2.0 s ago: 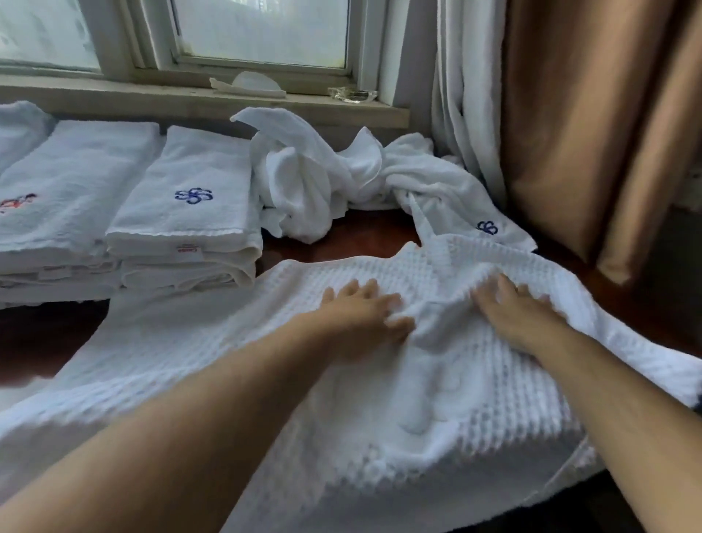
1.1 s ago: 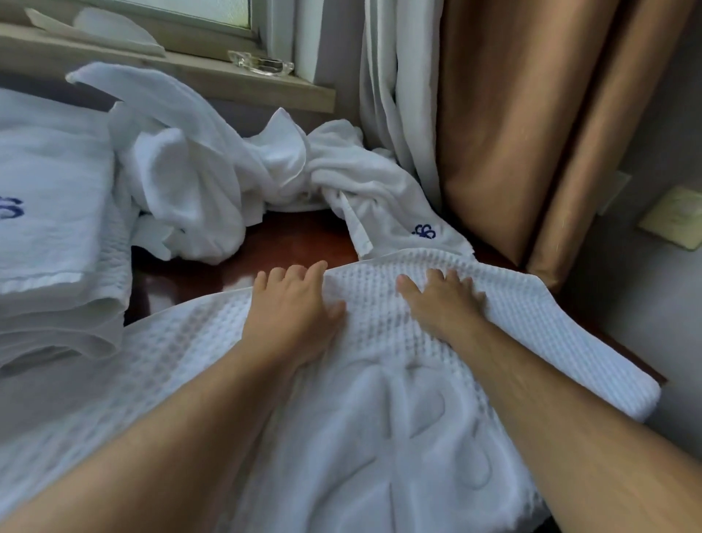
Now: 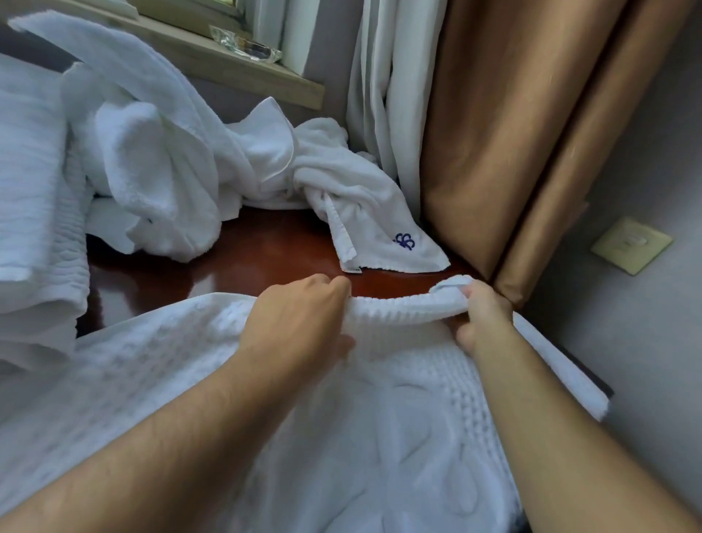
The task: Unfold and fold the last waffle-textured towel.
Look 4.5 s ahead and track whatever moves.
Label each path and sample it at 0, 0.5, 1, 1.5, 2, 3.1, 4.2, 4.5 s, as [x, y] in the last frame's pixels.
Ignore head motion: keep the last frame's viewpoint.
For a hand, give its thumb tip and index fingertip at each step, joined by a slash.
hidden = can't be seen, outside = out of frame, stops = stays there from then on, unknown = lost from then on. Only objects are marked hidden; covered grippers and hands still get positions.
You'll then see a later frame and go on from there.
white waffle-textured towel: [367, 423] [373, 411] [377, 425] [366, 413] [359, 415] [372, 412] [396, 469] [397, 479]
left hand: [359, 329]/[340, 297] [350, 310]/[333, 296] [350, 335]/[344, 320] [348, 298]/[316, 298] [357, 303]/[326, 315] [360, 303]/[332, 320] [418, 429]/[387, 406] [404, 442]/[390, 422]
right hand: [455, 290]/[454, 288] [466, 200]/[464, 204] [450, 264]/[481, 261] [495, 249]/[472, 239] [482, 256]/[472, 265] [519, 271]/[500, 278] [533, 314]/[514, 316] [531, 331]/[531, 310]

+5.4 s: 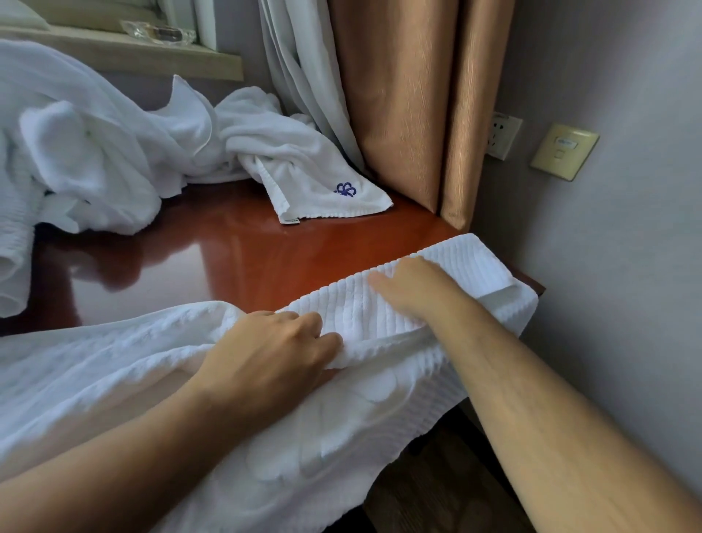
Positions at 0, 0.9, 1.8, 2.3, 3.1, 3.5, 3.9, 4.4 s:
white waffle-textured towel: [329, 396] [291, 371] [206, 426] [164, 491] outside [188, 495] [220, 448] [215, 414]
left hand: [340, 363]/[314, 359] [257, 323]/[231, 304] outside outside outside outside outside outside
right hand: [376, 275]/[399, 276] [357, 241]/[394, 234] [56, 326]/[66, 309] [36, 440]/[31, 407] outside [94, 409]/[160, 356] [131, 375]/[200, 302] [82, 322]/[160, 272]

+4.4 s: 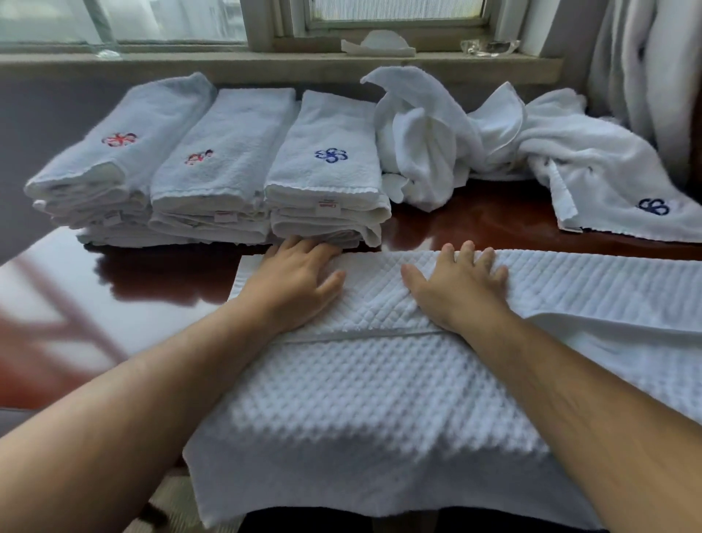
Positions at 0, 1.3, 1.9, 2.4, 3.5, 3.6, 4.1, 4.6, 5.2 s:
white waffle-textured towel: [472, 374] [488, 365] [483, 365] [492, 365] [520, 364] [518, 364] [494, 356] [467, 358] [461, 379]
left hand: [343, 270]/[338, 247] [410, 313]/[401, 302] [409, 277]/[401, 288] [437, 323]/[424, 316] [641, 337]/[607, 338] [661, 343]/[623, 336] [497, 306]/[473, 264] [300, 287]/[287, 254] [274, 495]/[256, 423]
right hand: [405, 265]/[449, 246] [491, 311]/[500, 299] [501, 301]/[498, 293] [548, 323]/[536, 309] outside outside [560, 286]/[596, 267] [358, 304]/[381, 268] outside/[303, 414]

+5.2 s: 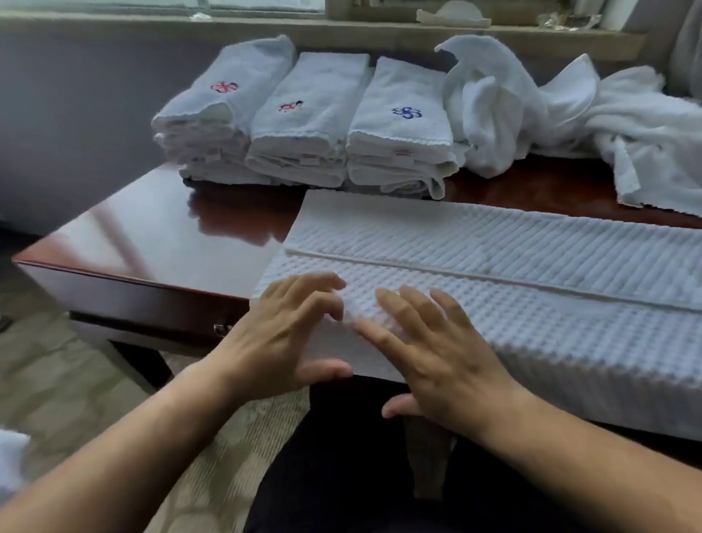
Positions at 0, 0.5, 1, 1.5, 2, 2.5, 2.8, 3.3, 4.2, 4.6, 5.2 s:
white waffle-textured towel: [516, 302] [533, 315] [526, 265] [496, 263] [525, 272] [558, 279] [566, 275] [567, 279] [584, 295] [591, 298] [567, 289]
left hand: [353, 366]/[340, 315] [320, 370]/[327, 344] [360, 191]/[335, 200] [373, 205]/[374, 181] [504, 216]/[501, 215] [582, 246]/[566, 252] [585, 207]/[560, 219] [644, 233]/[585, 235] outside/[650, 242] [694, 224]/[646, 220] [614, 216]/[574, 216]
right hand: [398, 424]/[372, 320] [428, 369]/[425, 344] [443, 201]/[471, 217] [424, 212]/[449, 217] [567, 254]/[580, 261] [611, 286]/[633, 289] [659, 296]/[679, 275] outside outside outside outside

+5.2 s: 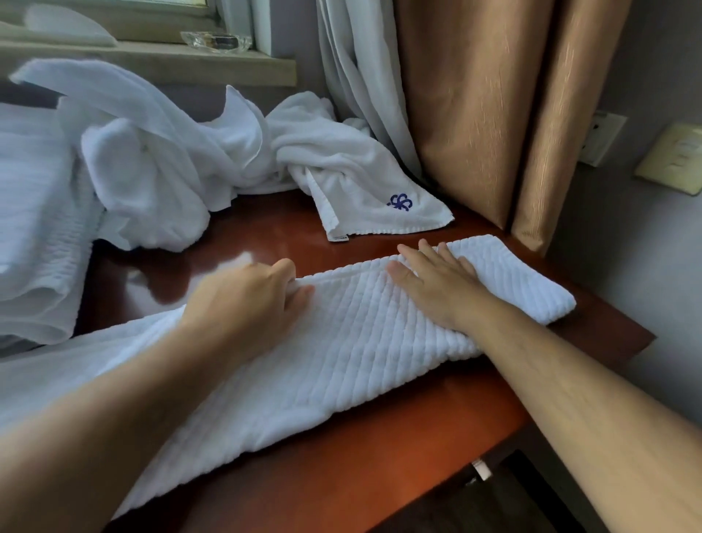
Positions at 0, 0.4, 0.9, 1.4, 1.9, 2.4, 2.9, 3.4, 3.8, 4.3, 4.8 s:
white waffle-textured towel: [318, 346] [309, 347] [237, 373] [188, 391] [156, 402] [187, 395] [230, 378] [218, 382] [279, 355] [305, 347] [314, 340]
left hand: [310, 279]/[276, 288] [271, 279]/[245, 286] [10, 384]/outside outside outside outside [45, 370]/[23, 358] [49, 355]/[15, 354] [310, 302]/[307, 281] [361, 299]/[326, 277] [342, 258]/[316, 264]
right hand: [391, 262]/[401, 243] [401, 258]/[403, 244] [68, 356]/[100, 327] [9, 406]/[39, 371] outside [95, 388]/[135, 320] [230, 307]/[249, 306] [247, 307]/[258, 295] [393, 274]/[382, 264] [385, 291]/[405, 267] [381, 256]/[409, 253]

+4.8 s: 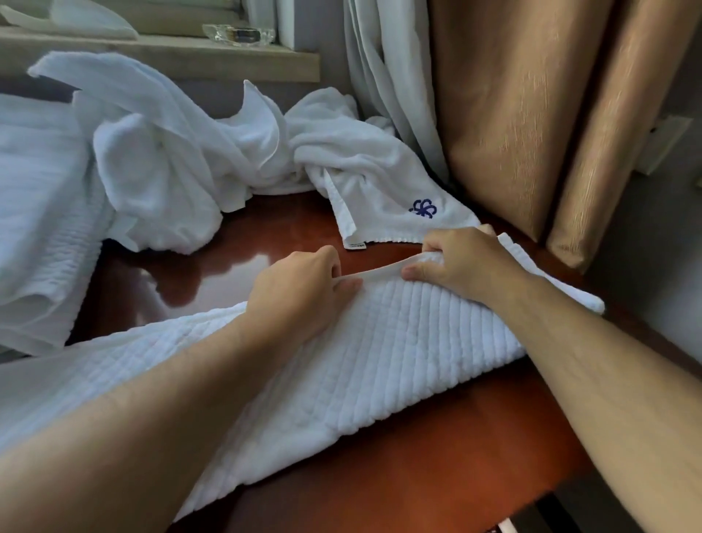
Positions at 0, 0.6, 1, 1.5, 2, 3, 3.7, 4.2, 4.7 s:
white waffle-textured towel: [324, 357] [351, 353] [349, 352] [296, 370] [191, 416] [149, 424] [160, 460] [301, 374] [390, 339]
left hand: [358, 271]/[329, 276] [393, 260]/[370, 274] [414, 309]/[409, 279] [317, 396]/[318, 318] outside outside outside/[62, 352] [165, 347]/[204, 295] [368, 351]/[366, 288]
right hand: [400, 269]/[431, 266] [498, 250]/[519, 271] [484, 246]/[491, 250] [430, 289]/[461, 267] outside/[60, 376] outside [129, 260]/outside [327, 284]/[318, 287] [469, 257]/[465, 271]

